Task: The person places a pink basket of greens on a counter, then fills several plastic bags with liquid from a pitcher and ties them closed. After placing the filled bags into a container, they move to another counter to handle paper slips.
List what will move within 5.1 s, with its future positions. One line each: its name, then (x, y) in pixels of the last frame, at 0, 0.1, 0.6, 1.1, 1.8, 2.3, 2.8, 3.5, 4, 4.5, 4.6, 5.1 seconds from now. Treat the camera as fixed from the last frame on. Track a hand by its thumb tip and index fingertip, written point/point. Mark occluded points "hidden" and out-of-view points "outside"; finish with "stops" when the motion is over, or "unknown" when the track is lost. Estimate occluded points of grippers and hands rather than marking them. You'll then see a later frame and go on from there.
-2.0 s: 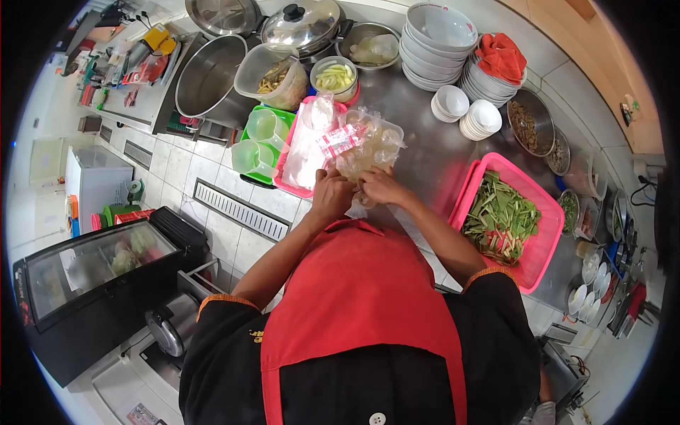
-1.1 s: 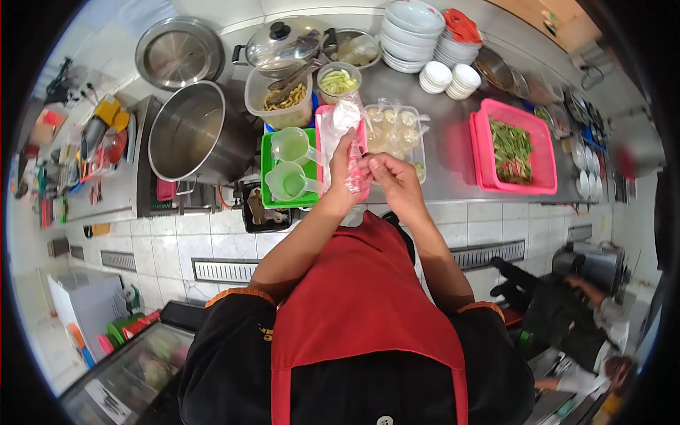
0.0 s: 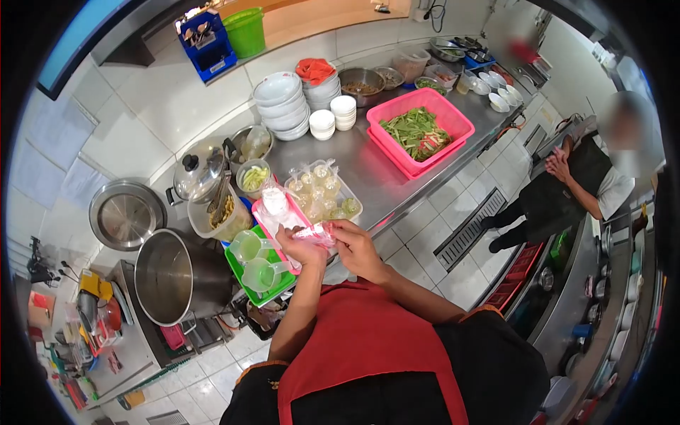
pack of plastic bags with red print: (312, 234) (309, 239) (335, 244) (401, 225) (402, 220) (385, 263) (348, 268) (325, 218) (272, 190) (267, 200) (267, 202) (273, 206)
small clear plastic bag: hidden hidden hidden hidden hidden hidden hidden (438, 149) (423, 178) (422, 166) (415, 155) (410, 168)
left hand: (279, 226)/(289, 233) (273, 230)/(286, 239) (305, 222)/(312, 236) (382, 197)/(386, 214) (388, 197)/(387, 201) (394, 263)/(399, 240) (348, 271)/(350, 261) (320, 224)/(312, 218) (271, 194)/(258, 200) (274, 213)/(266, 214) (275, 215)/(264, 214) (402, 165)/(396, 168)
right hand: (335, 240)/(328, 233) (336, 240)/(329, 236) (364, 252)/(354, 248) (418, 237)/(415, 234) (406, 237)/(408, 237) (379, 270)/(371, 266) (359, 262)/(356, 265) (453, 102)/(448, 111) (427, 174)/(419, 170) (427, 168)/(422, 162) (428, 159)/(423, 156) (422, 167)/(419, 173)

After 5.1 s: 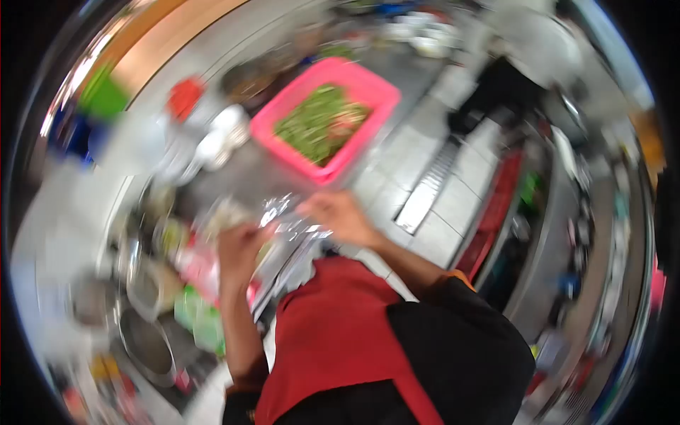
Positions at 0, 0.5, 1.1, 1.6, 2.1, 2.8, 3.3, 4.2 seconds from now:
small clear plastic bag: (287, 218) (330, 332) (329, 357) (321, 326) (280, 356) (211, 373) (169, 351) (179, 323)
translucent plastic measuring pitcher: (191, 308) (191, 308) (191, 308) (191, 308) (191, 308) (191, 308) (191, 308) (179, 316)
left hand: (271, 225)/(270, 224) (320, 320)/(318, 318) (323, 350)/(317, 341) (311, 329)/(304, 337) (282, 366)/(285, 361) (202, 373)/(199, 375) (170, 356)/(166, 347) (179, 327)/(171, 315)
right hand: (303, 210)/(304, 215) (336, 348)/(348, 338) (342, 367)/(338, 363) (334, 326)/(328, 327) (282, 347)/(280, 348) (216, 361)/(212, 360) (205, 331)/(208, 320) (181, 307)/(189, 302)

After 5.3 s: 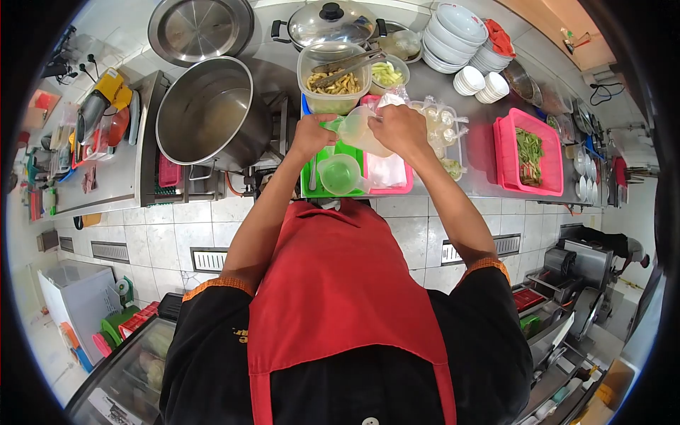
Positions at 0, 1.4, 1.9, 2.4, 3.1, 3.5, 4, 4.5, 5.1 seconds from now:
small clear plastic bag: (330, 130) (263, 113) (305, 102) (519, 154) (541, 217) (528, 267) (495, 336) (473, 385) (424, 417)
translucent plastic measuring pitcher: (361, 130) (342, 131) (342, 135) (342, 135) (342, 135) (342, 135) hidden hidden hidden
left hand: (336, 137)/(335, 119) (251, 98)/(278, 76) (283, 44)/(327, 26) (564, 152)/(526, 92) (536, 204)/(527, 193) (521, 261)/(525, 240) (488, 327)/(495, 323) (461, 382)/(461, 381) (428, 420)/outside
right hand: (374, 120)/(387, 123) (363, 137)/(361, 138) (338, 87)/(339, 52) (591, 104)/(575, 92) (568, 222)/(572, 215) (557, 261)/(556, 252) (519, 341)/(512, 340) (466, 402)/(465, 402) (423, 416)/(431, 412)

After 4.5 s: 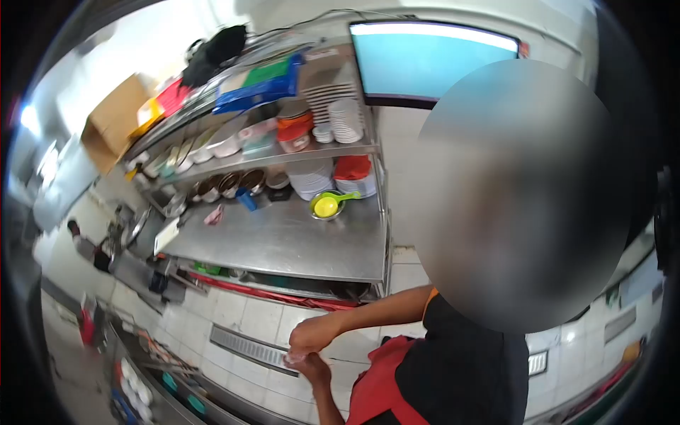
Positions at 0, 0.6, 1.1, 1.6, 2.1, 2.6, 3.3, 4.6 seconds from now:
small clear plastic bag: (293, 361) (356, 285) (376, 286) (386, 281) (364, 268) (368, 298) (357, 303) (342, 298)
left hand: (307, 352)/(307, 345) (350, 280)/(352, 262) (355, 277)/(363, 286) (378, 278)/(383, 286) (377, 238)/(380, 247) (368, 282)/(377, 266) (370, 290)/(361, 298) (335, 295)/(339, 297)
right hand: (305, 359)/(303, 350) (355, 279)/(345, 289) (366, 285)/(362, 282) (384, 282)/(382, 283) (385, 255)/(384, 248) (381, 301)/(383, 300) (371, 302)/(365, 299) (340, 292)/(340, 292)

